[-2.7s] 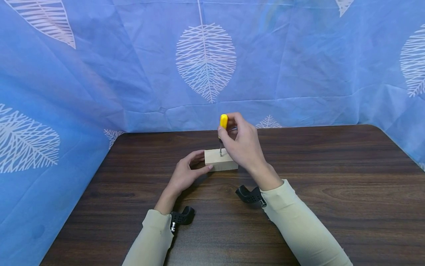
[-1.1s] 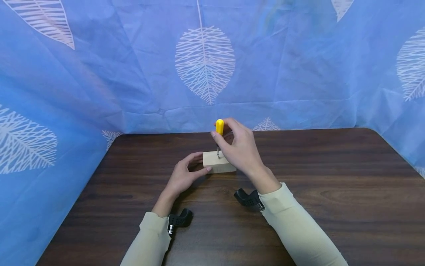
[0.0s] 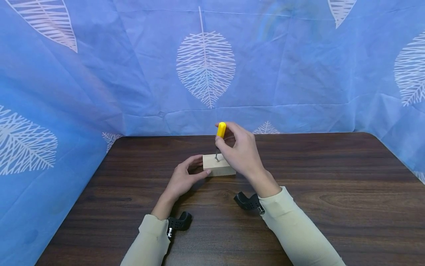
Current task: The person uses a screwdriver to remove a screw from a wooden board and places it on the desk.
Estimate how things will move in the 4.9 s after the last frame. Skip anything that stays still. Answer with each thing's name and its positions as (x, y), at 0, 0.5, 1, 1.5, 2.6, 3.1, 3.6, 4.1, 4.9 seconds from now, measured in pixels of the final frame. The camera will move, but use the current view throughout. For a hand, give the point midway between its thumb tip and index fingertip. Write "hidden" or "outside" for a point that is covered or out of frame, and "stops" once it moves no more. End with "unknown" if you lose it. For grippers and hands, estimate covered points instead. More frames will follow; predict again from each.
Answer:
yellow-handled screwdriver: (220, 137) (219, 137) (218, 138) (217, 138) (217, 137) (218, 136) (256, 152) (320, 189) (318, 192)
right hand: (220, 132) (217, 132) (216, 133) (219, 138) (220, 133) (221, 130) (260, 141) (318, 174) (310, 165)

